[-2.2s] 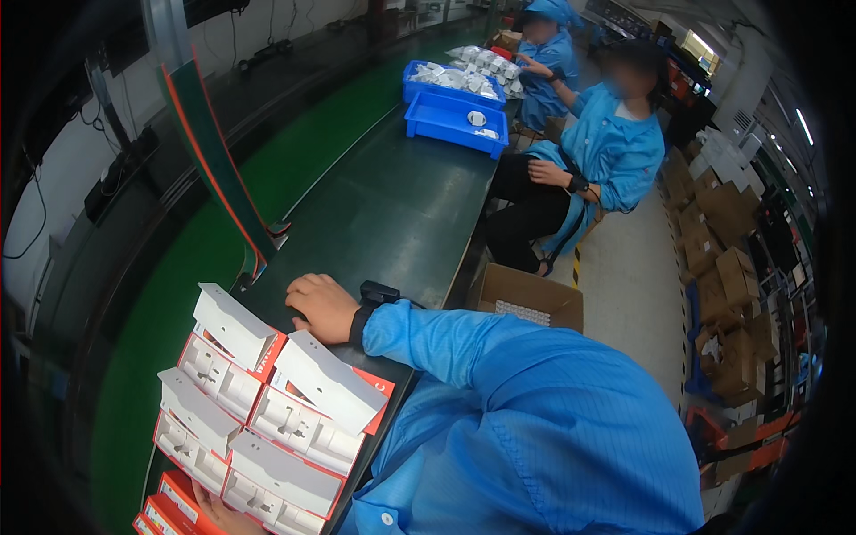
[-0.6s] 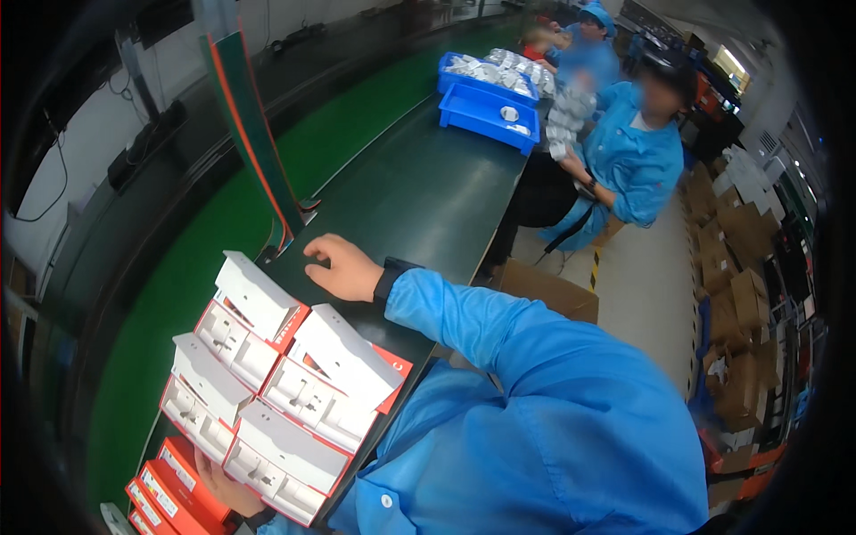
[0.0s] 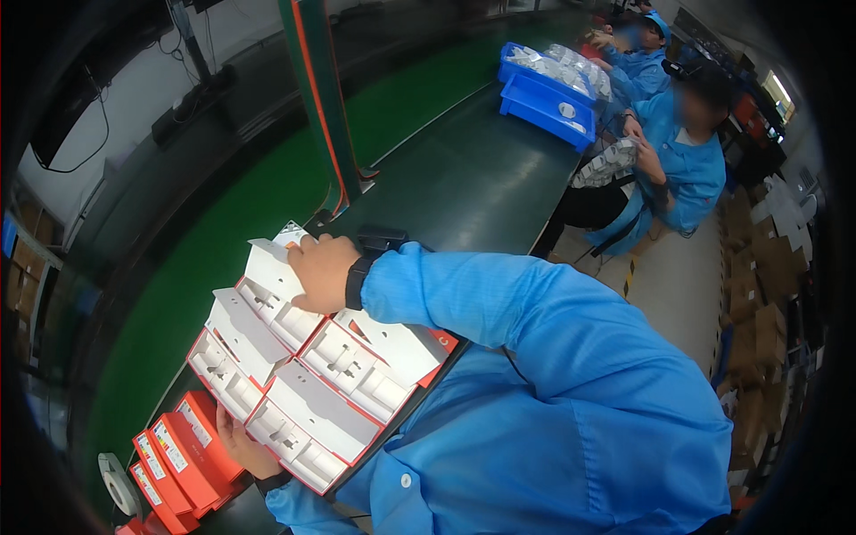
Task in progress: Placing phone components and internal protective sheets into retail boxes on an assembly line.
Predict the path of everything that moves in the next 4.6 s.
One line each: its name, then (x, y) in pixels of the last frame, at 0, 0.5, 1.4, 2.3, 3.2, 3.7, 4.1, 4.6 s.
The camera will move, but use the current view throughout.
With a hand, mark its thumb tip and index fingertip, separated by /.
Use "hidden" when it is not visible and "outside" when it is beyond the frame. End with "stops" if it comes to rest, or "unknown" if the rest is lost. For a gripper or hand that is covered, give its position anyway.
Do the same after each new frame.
open red retail box with white tray: (288, 290) (290, 287) (289, 287) (257, 252) (253, 191) (297, 147) stops
left hand: (233, 421)/(222, 399) (238, 420)/(224, 400) (240, 419)/(226, 397) (262, 444)/(249, 424) (297, 471)/(288, 460) (280, 447)/(258, 431) (256, 414)/(232, 402) (238, 368)/(225, 351)
right hand: (305, 298)/(299, 250) (309, 277)/(285, 257) (304, 288)/(306, 245) (274, 247)/(277, 204) (263, 180)/(283, 153) (258, 356)/(253, 317) (259, 346)/(244, 313) (252, 337)/(245, 316)

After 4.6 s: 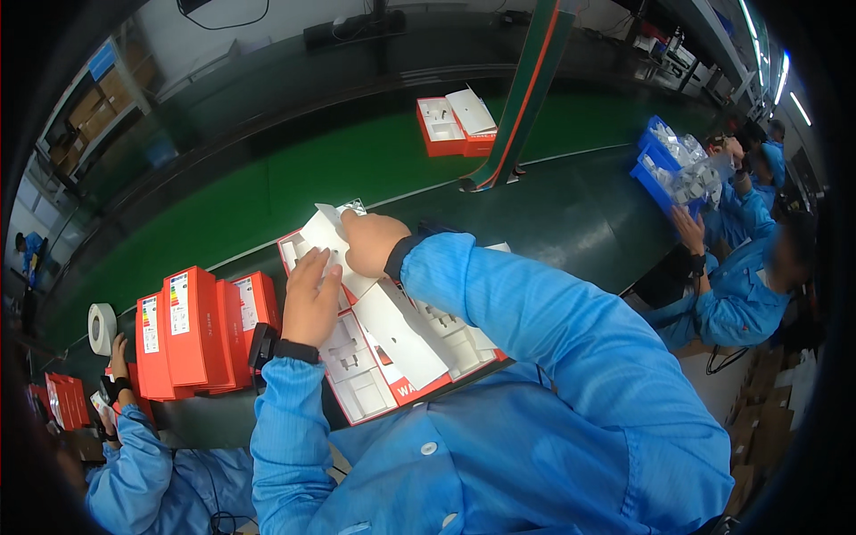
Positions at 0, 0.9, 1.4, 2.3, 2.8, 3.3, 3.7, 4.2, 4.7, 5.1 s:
open red retail box with white tray: (334, 258) (354, 252) (358, 244) (356, 184) (327, 146) (335, 158) (352, 152) (475, 155) stops
open red retail box with white tray: (463, 328) (463, 328) (463, 328) (463, 328) (463, 328) (463, 328) (463, 328) (463, 328) (476, 320) (478, 314)
left hand: (330, 272)/(321, 252) (311, 248)/(315, 233) (326, 259)/(314, 243) (290, 364)/(278, 346) (323, 409)/(315, 399) (329, 411)/(318, 402) (323, 407)/(316, 400) (328, 382)/(326, 372) (418, 332)/(390, 288) (407, 344)/(404, 312)
right hand: (358, 252)/(357, 230) (350, 264)/(369, 232) (364, 245)/(387, 204) (354, 198)/(375, 159) (337, 150)/(357, 128) (345, 157)/(364, 143) (353, 146)/(373, 128) (477, 285)/(499, 244) (473, 283)/(468, 255) (537, 292)/(525, 257)

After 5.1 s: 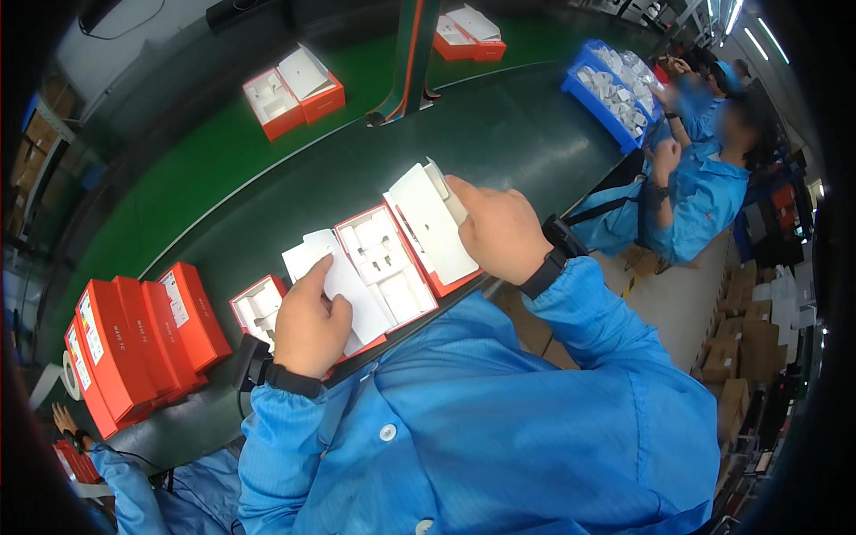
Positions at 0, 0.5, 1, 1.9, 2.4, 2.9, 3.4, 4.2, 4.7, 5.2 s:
open red retail box with white tray: (408, 251) (406, 256) (407, 254) (404, 256) (403, 257) (401, 260) (393, 246) (214, 124) (217, 132) (230, 126)
open red retail box with white tray: (308, 308) (307, 312) (307, 310) (307, 314) (303, 320) (301, 321) (299, 321) (301, 320) (300, 321) (294, 325)
left hand: (336, 300)/(328, 264) (325, 309)/(320, 270) (349, 292)/(326, 257) (345, 284)/(325, 246) (331, 286)/(311, 240) (326, 289)/(301, 245) (324, 289)/(300, 244) (335, 295)/(307, 250) (330, 294)/(304, 251) (257, 350)/(221, 322)
right hand: (474, 216)/(453, 179) (478, 215)/(453, 180) (464, 221)/(441, 196) (423, 259)/(436, 211) (416, 271)/(436, 209) (415, 279)/(435, 214) (408, 256)/(423, 201) (221, 124)/(239, 91) (217, 140)/(234, 95) (325, 321)/(300, 286)

